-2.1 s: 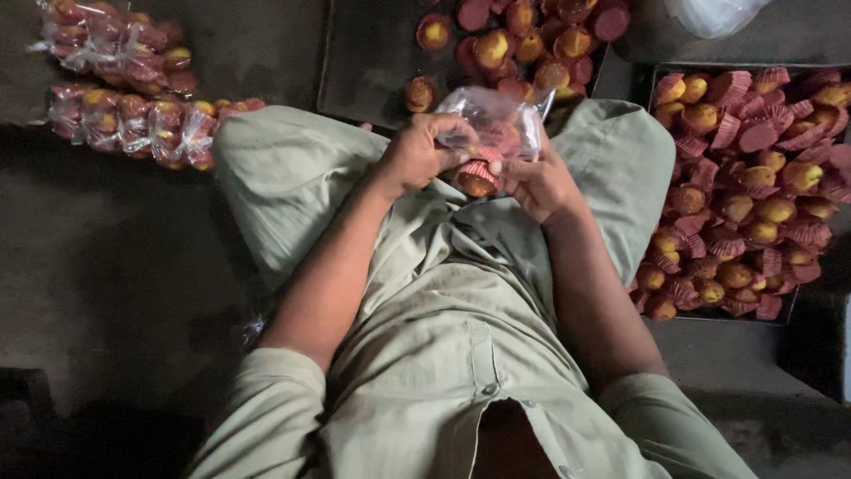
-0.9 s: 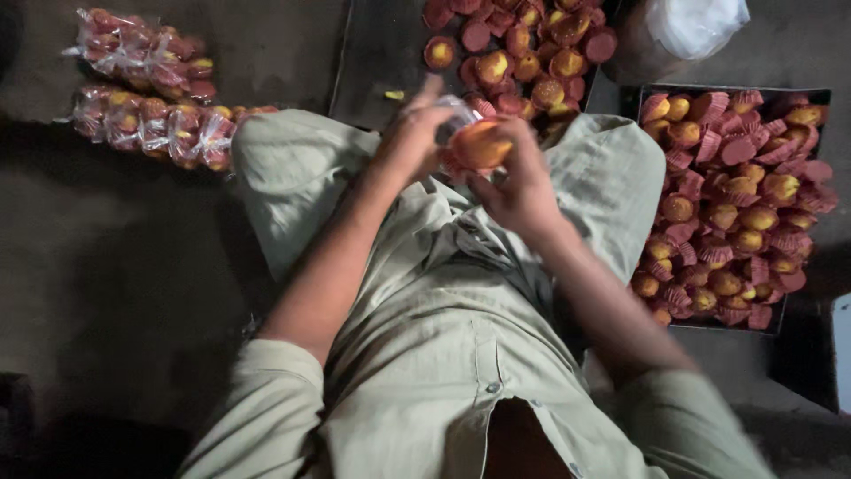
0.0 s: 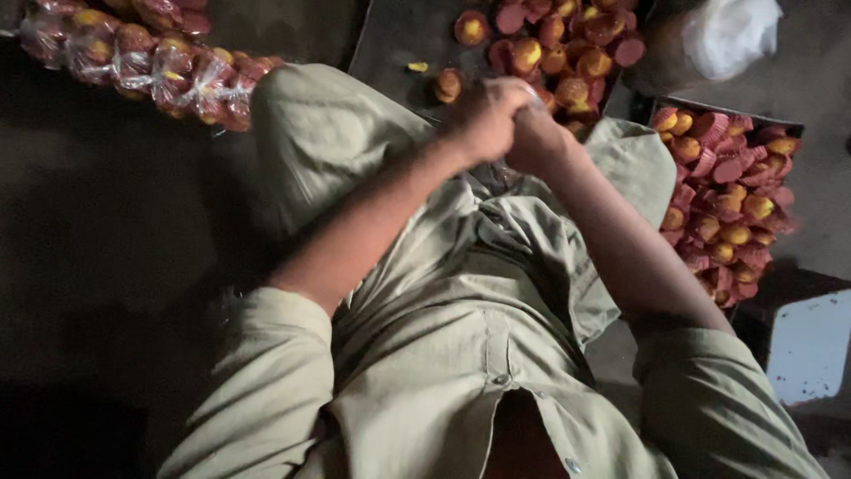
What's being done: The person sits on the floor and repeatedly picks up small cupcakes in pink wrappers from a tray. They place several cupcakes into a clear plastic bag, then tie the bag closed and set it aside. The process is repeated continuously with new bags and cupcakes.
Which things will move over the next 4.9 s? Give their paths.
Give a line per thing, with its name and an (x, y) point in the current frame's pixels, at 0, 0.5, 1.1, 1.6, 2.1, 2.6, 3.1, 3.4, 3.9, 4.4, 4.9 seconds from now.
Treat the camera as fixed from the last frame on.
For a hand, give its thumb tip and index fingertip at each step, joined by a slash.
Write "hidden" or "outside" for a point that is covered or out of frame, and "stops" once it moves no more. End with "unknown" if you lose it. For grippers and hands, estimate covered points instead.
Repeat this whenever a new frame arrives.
clear plastic bag: (497, 166) (485, 95) outside outside outside outside outside outside (450, 9) (515, 140) (556, 159)
bunch of cupcakes in pink wrappers: hidden hidden outside outside outside outside outside outside (439, 7) (492, 95) (539, 171)
cupcake in pink wrapper: (471, 28) (471, 28) (471, 28) (471, 28) (490, 20) (510, 11) hidden hidden hidden hidden hidden
left hand: (519, 111)/(537, 106) (505, 106)/(531, 92) outside outside outside outside outside outside outside (514, 103)/(552, 89) (675, 215)/(694, 206)
right hand: (500, 136)/(496, 130) (483, 124)/(470, 112) (514, 55)/(518, 37) (496, 74)/(499, 34) (465, 35)/(468, 11) (513, 36)/(515, 10) (506, 59)/(505, 46) (501, 66)/(500, 17) (529, 50)/outside (531, 140)/(523, 107) (588, 210)/(595, 173)

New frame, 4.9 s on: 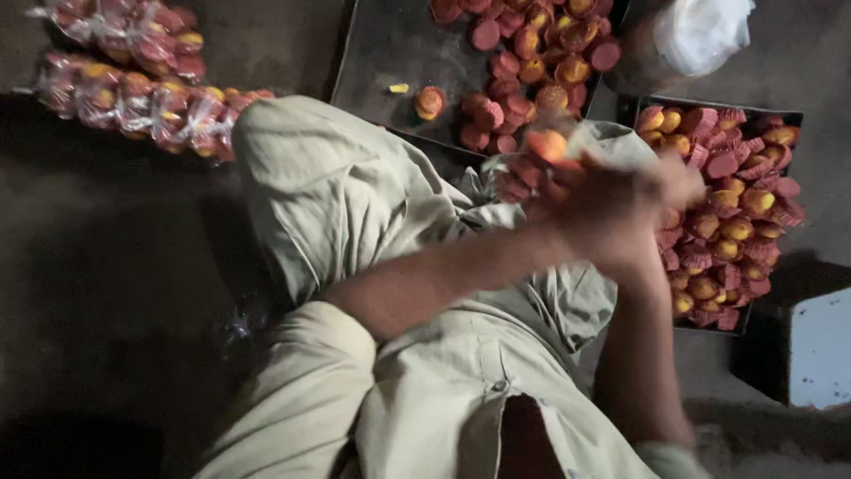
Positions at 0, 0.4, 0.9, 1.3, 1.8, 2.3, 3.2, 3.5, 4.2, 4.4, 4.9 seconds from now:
clear plastic bag: (535, 166) (573, 223) (567, 212) (569, 188) (514, 212) (506, 192) (563, 193) (569, 203) (512, 134) (352, 37) (190, 28)
bunch of cupcakes in pink wrappers: (519, 180) (551, 228) (545, 219) (533, 224) (518, 231) (514, 211) hidden hidden (503, 146) (347, 51) (268, 52)
left hand: (653, 214)/(671, 204) (661, 303)/(683, 297) (653, 286)/(655, 276) (604, 259)/(610, 251) (498, 231)/(508, 204) (483, 223)/(494, 231) (569, 245)/(614, 198) (574, 253)/(613, 236) (492, 95)/(493, 107) (310, 20)/(319, 21) (187, 16)/outside
right hand: (574, 215)/(578, 178) (603, 272)/(628, 243) (581, 284)/(587, 261) (595, 304)/(600, 290) (540, 244)/(544, 227) (543, 241)/(548, 209) (589, 247)/(593, 234) (578, 269)/(577, 252) (642, 194)/(634, 197) (619, 201)/(624, 201) (617, 199)/(622, 201)

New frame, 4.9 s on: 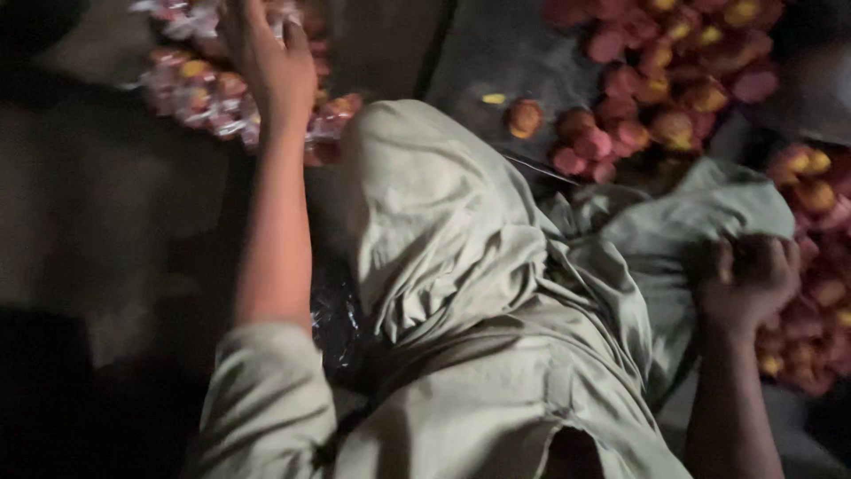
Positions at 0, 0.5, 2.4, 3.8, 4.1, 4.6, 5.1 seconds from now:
clear plastic bag: hidden hidden hidden (535, 108) (552, 174) (563, 195) (575, 146)
bunch of cupcakes in pink wrappers: (369, 68) (300, 56) stops
left hand: (286, 20)/outside (529, 298)/(527, 293) (532, 257)/(553, 253) (524, 80)/(522, 85) (554, 128)/(560, 129) (571, 162)/(570, 151) (566, 107)/(542, 124)
right hand: (726, 253)/(733, 257) (711, 236)/(722, 243) unknown

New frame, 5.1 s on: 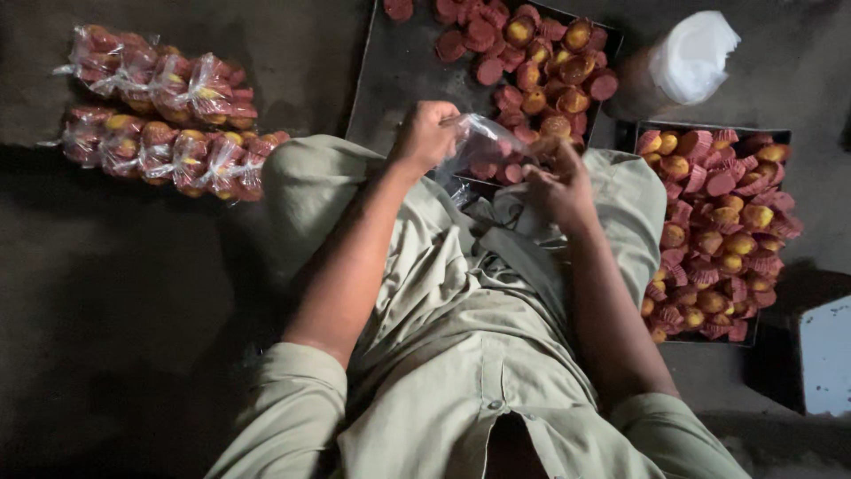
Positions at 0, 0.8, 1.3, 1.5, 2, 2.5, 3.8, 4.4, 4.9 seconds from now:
clear plastic bag: (481, 149) (475, 155) (477, 170) (500, 201) (480, 171) (494, 178) (421, 189) hidden hidden
left hand: (466, 118)/(451, 136) (450, 120)/(438, 132) (442, 149)/(436, 154) (477, 200)/(487, 189) (486, 195)/(490, 194) (478, 163)/(495, 158) (394, 244)/(397, 206) (366, 219)/(353, 175) (481, 157)/(476, 154)
right hand: (533, 165)/(541, 151) (490, 176)/(510, 165) (505, 193)/(515, 187) (508, 180)/(522, 168) (488, 220)/(483, 190) (493, 183)/(487, 159) (462, 213)/(440, 180) (450, 184)/(453, 178) (576, 176)/(576, 178)

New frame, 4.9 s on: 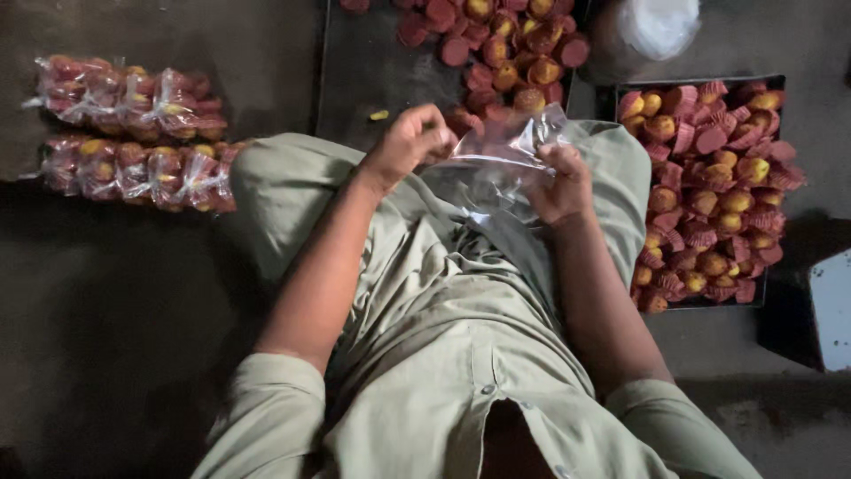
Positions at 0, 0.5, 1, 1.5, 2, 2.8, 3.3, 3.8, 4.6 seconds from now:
clear plastic bag: (499, 162) (461, 119) (457, 158) (472, 153) (458, 153) (412, 88) (424, 72) (384, 67) (448, 83)
cupcake in pink wrapper: (411, 124) (411, 124) (411, 124) (411, 124) (411, 124) (411, 124) (412, 123) (412, 121) (445, 154)
left hand: (451, 141)/(447, 139) (405, 90)/(410, 105) (442, 161)/(426, 159) (448, 187)/(458, 161) (451, 175)/(460, 170) (385, 90)/(388, 51) (423, 127)/(409, 75) (421, 101)/(411, 94) (460, 144)/(453, 126)
right hand: (551, 149)/(552, 151) (528, 126)/(514, 129) (468, 178)/(471, 179) (493, 147)/(498, 131) (462, 184)/(453, 154) (452, 139)/(453, 117) (461, 110)/(459, 98) (453, 134)/(449, 101) (486, 149)/(493, 106)

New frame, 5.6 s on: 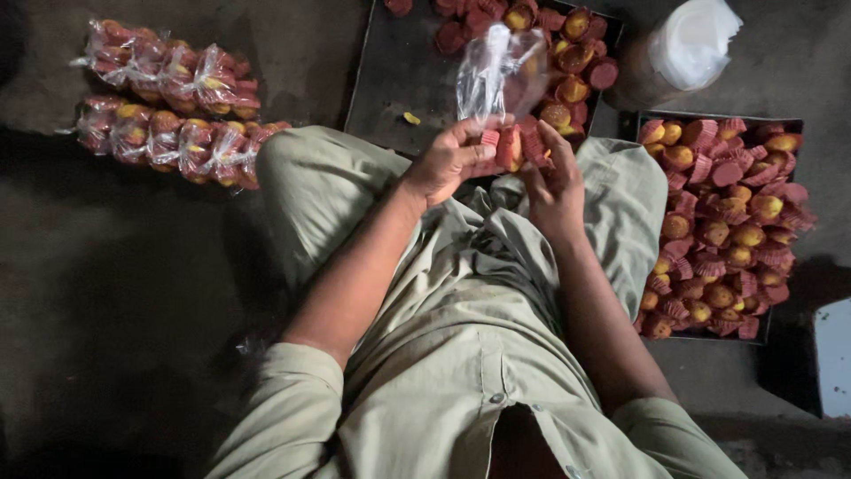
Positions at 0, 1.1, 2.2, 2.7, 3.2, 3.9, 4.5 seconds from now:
clear plastic bag: (500, 77) (468, 137) (509, 176) (494, 143) (376, 16) (360, 5) (384, 13)
cupcake in pink wrapper: (497, 149) (542, 150) hidden hidden hidden hidden hidden
bunch of cupcakes in pink wrappers: (531, 142) (583, 143) hidden hidden (367, 18) (356, 5) (378, 16)
left hand: (490, 147)/(505, 123) (449, 131)/(447, 129) (496, 151)/(529, 122) (477, 119)/(502, 94) (356, 38)/outside (339, 33)/outside (360, 34)/outside
right hand: (526, 165)/(542, 122) (545, 165)/(602, 127) (491, 179)/(481, 169) (478, 163)/(475, 159) (449, 6)/outside (515, 1)/outside (489, 77)/(504, 45)

